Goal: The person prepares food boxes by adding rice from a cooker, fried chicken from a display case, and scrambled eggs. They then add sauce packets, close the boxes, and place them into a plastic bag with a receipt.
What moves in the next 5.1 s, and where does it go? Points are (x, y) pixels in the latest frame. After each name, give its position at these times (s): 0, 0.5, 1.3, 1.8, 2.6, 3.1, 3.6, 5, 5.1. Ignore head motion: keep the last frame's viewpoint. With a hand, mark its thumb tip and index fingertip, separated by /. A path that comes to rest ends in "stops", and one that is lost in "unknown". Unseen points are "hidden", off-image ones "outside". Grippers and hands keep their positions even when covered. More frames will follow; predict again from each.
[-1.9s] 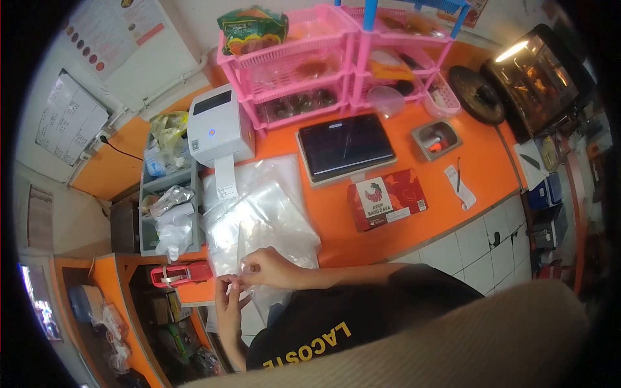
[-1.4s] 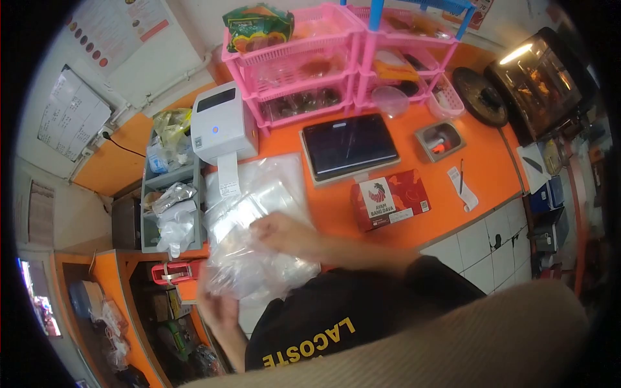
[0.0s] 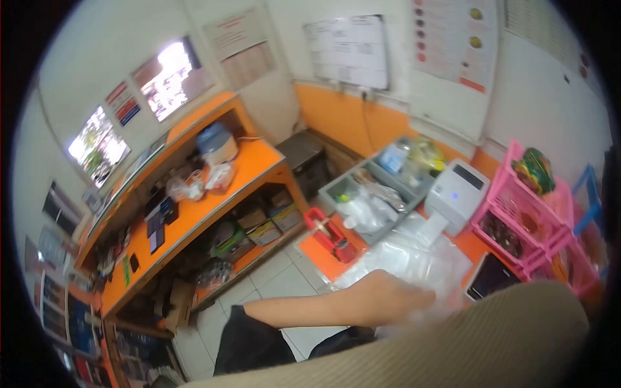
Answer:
clear plastic carrier bag: (422, 312) (390, 310) (401, 298) (436, 312) (445, 290) (420, 284) (403, 283) (419, 286) (411, 287)
red food box with rooster logo: (511, 335) (511, 335) (511, 335) (511, 335) (511, 335) (492, 319) (425, 281) stops
red food box with rooster logo: hidden hidden hidden hidden hidden hidden (487, 329) (450, 314) (432, 303)
left hand: (405, 309)/(411, 298) (344, 354)/(353, 347) (380, 240)/(384, 227) (374, 305)/(389, 280) (399, 289)/(420, 243) (373, 290)/(393, 259) (360, 287)/(368, 246) (397, 290)/(402, 278) (384, 286)/(390, 273)
right hand: (447, 318)/(447, 303) (483, 296)/(485, 286) (448, 342)/(449, 332) (513, 284)/(519, 278) (460, 331)/(481, 298) (476, 348)/(493, 310) (414, 305)/(410, 268) (451, 341)/(455, 304) (438, 328)/(433, 293)

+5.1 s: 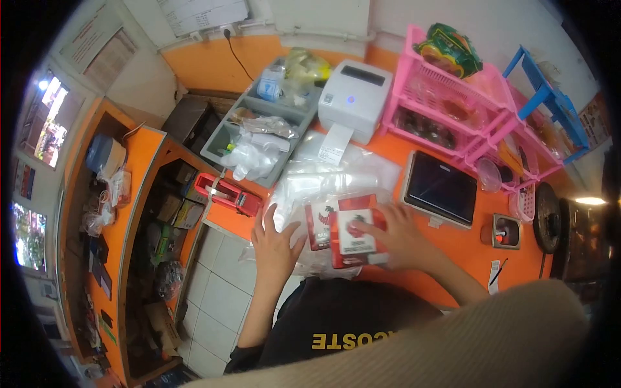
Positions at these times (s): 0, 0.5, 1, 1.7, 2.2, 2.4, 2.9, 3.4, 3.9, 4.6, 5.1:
clear plastic carrier bag: (320, 231) (316, 239) (343, 232) (280, 194) (199, 153) stops
red food box with rooster logo: (361, 237) (336, 228) (345, 227) (315, 225) stops
thin disposable plastic glove: hidden hidden hidden hidden (215, 140) (212, 139) (195, 127) (178, 96) (200, 82) (226, 128) (214, 98)
thin disposable plastic glove: hidden hidden hidden hidden hidden hidden hidden hidden hidden (258, 159) (240, 144)
pack of disposable plastic gloves: (254, 155) (254, 155) (254, 155) (254, 155) (254, 155) (254, 155) (250, 152) (252, 155) (257, 153) (242, 148) (248, 152)
left hand: (296, 234)/(295, 218) (289, 239)/(289, 215) (278, 226)/(277, 217) (218, 214)/(216, 198) (193, 169)/(197, 161) (214, 165)/(219, 158) (245, 162)/(250, 148) (244, 149)/(242, 142) (247, 150)/(243, 144) (263, 159)/(262, 156) (242, 138)/(241, 136)
right hand: (383, 259)/(357, 224) (360, 229)/(353, 193) (414, 200)/(418, 203) (377, 161)/(381, 157) (265, 171)/(269, 169) (268, 174)/(272, 171) (269, 165)/(273, 161) (242, 71)/(248, 76) (255, 82)/(265, 76) (292, 160)/(301, 156) (298, 137)/(304, 127)

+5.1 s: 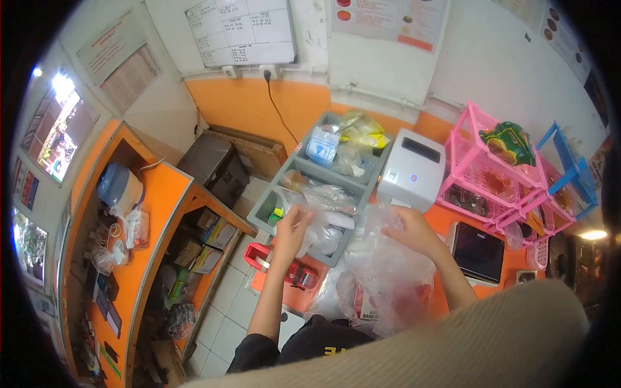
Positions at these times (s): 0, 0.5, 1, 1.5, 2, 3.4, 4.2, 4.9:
clear plastic carrier bag: (383, 291) (383, 291) (383, 291) (383, 291) (383, 291) (386, 299) (513, 336) (513, 336)
red food box with rooster logo: (390, 303) (390, 303) (390, 303) (390, 303) (390, 303) (389, 309) (521, 346) (521, 346)
long paper receipt: hidden hidden hidden hidden hidden hidden (533, 338) (562, 309)
thin disposable plastic glove: (376, 233) (334, 228) (342, 221) (393, 207) (472, 245) (413, 316) hidden hidden
thin disposable plastic glove: (309, 223) (310, 221) (320, 206) (386, 194) (465, 228) (384, 267) hidden hidden
pack of disposable plastic gloves: (320, 233) (320, 233) (320, 233) (315, 232) (300, 219) stops
left hand: (311, 217)/(309, 214) (304, 209)/(305, 201) (312, 216)/(311, 205) (289, 222)/(293, 218) (343, 276)/(339, 247) (364, 295)/(381, 257) (505, 317)/(516, 299) (520, 317)/(531, 293)
right hand: (384, 229)/(386, 217) (321, 219)/(323, 207) (326, 213)/(332, 205) (383, 187)/(394, 173) (465, 204)/(469, 192) (401, 282)/(415, 275) (539, 320)/(536, 320) (558, 314)/(563, 302)

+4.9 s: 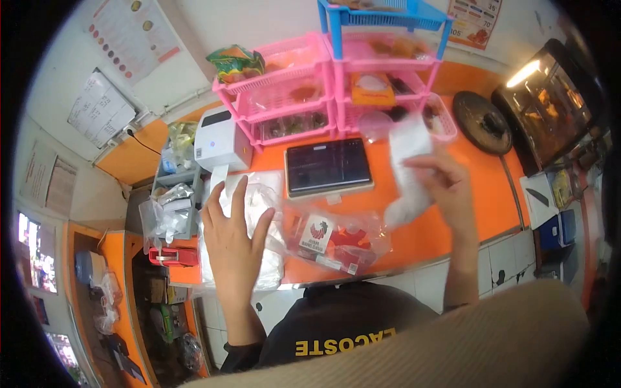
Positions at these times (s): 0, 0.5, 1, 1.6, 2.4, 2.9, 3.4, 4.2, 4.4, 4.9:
clear plastic carrier bag: (338, 241) (338, 241) (338, 241) (338, 241) (317, 242) (317, 240) (336, 235) (335, 246) stops
red food box with rooster logo: (335, 243) (335, 243) (335, 243) (335, 243) (335, 243) (335, 243) (335, 243) (335, 250) (330, 245) (319, 244)
long paper receipt: (411, 170) (338, 175) (399, 182) (338, 243) (286, 243) (324, 238) (330, 240) (335, 241) (329, 235) hidden
left hand: (268, 215)/(249, 181) (334, 260)/(326, 232) (305, 259)/(294, 255) (304, 224)/(303, 190) (235, 216)/(249, 207) (267, 211)/(260, 202) (294, 226)/(296, 219) (301, 231)/(298, 222) (296, 231)/(293, 222) (353, 253)/(358, 242)
right hand: (414, 181)/(403, 159) (353, 131)/(353, 114) (492, 108)/(493, 86) (330, 227)/(339, 193) (314, 249)/(304, 242) (316, 234)/(315, 228) (328, 238)/(324, 219) (369, 260)/(368, 242) (360, 250)/(358, 231) (368, 252)/(367, 230)

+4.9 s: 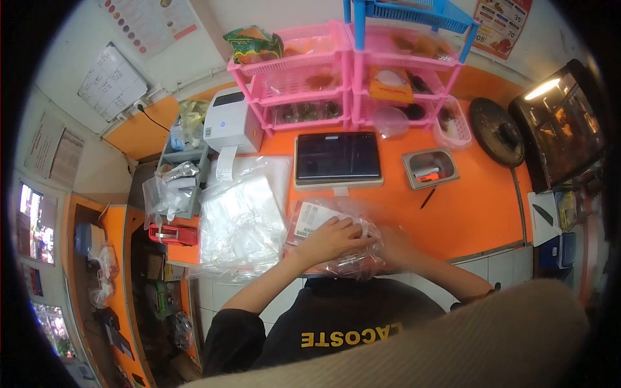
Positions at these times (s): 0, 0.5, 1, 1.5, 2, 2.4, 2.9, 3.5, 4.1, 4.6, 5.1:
clear plastic carrier bag: (335, 238) (330, 229) (319, 233) (329, 228) (338, 234) (334, 229) (324, 232) (328, 234) (329, 234) (325, 208) (337, 227)
red food box with rooster logo: hidden hidden hidden hidden hidden hidden hidden hidden hidden (336, 215) (357, 218)
red food box with rooster logo: (332, 238) (332, 238) (332, 238) (332, 238) (332, 238) (332, 238) (332, 238) (341, 229) (342, 232) (345, 240) (348, 248)
long paper receipt: hidden hidden hidden hidden (326, 228) (331, 229) (338, 230) (345, 231) (340, 229) (341, 225) (343, 221)
left hand: (356, 249)/(362, 238) (359, 244)/(364, 230) (323, 219)/(325, 210) (346, 235)/(353, 217) (304, 252)/(308, 212) (318, 232)/(318, 216) (322, 255)/(322, 209) (343, 233)/(336, 203) (331, 227)/(331, 212) (336, 185)/(335, 175) (321, 212)/(321, 199)
right hand: (371, 249)/(372, 227) (380, 252)/(380, 231) (300, 215)/(288, 197) (327, 249)/(327, 205) (329, 229)/(324, 217) (324, 226)/(328, 216) (324, 230)/(323, 219) (304, 225)/(306, 213) (363, 274)/(363, 254) (384, 234)/(379, 235) (358, 252)/(385, 210)

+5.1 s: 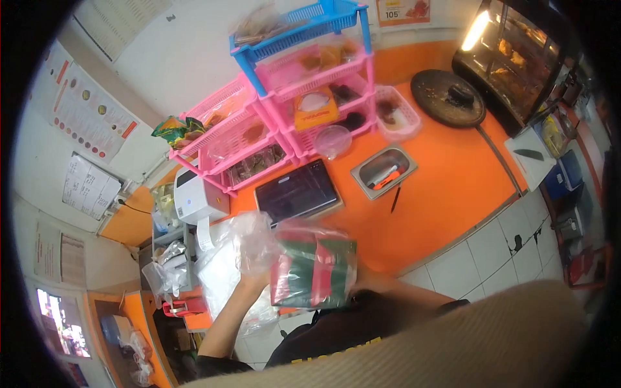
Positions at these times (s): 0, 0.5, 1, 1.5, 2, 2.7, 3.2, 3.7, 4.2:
red food box with rooster logo: (310, 284) (311, 267) stops
small steel tray: (384, 172) (384, 172) (384, 172) (384, 172) (382, 170) (381, 169) (375, 174) stops
left hand: (281, 259)/(278, 247) (305, 265)/(303, 257) (302, 268)/(300, 259) (302, 276)/(297, 263) stops
right hand: (322, 284)/(332, 240) (373, 186)/(374, 187) (370, 173)/(371, 173) (379, 175)/(379, 172) (368, 179)/(370, 180) (371, 183)/(374, 181) (369, 174)/(369, 169) (317, 210)/(321, 207) (356, 226)/(357, 222)

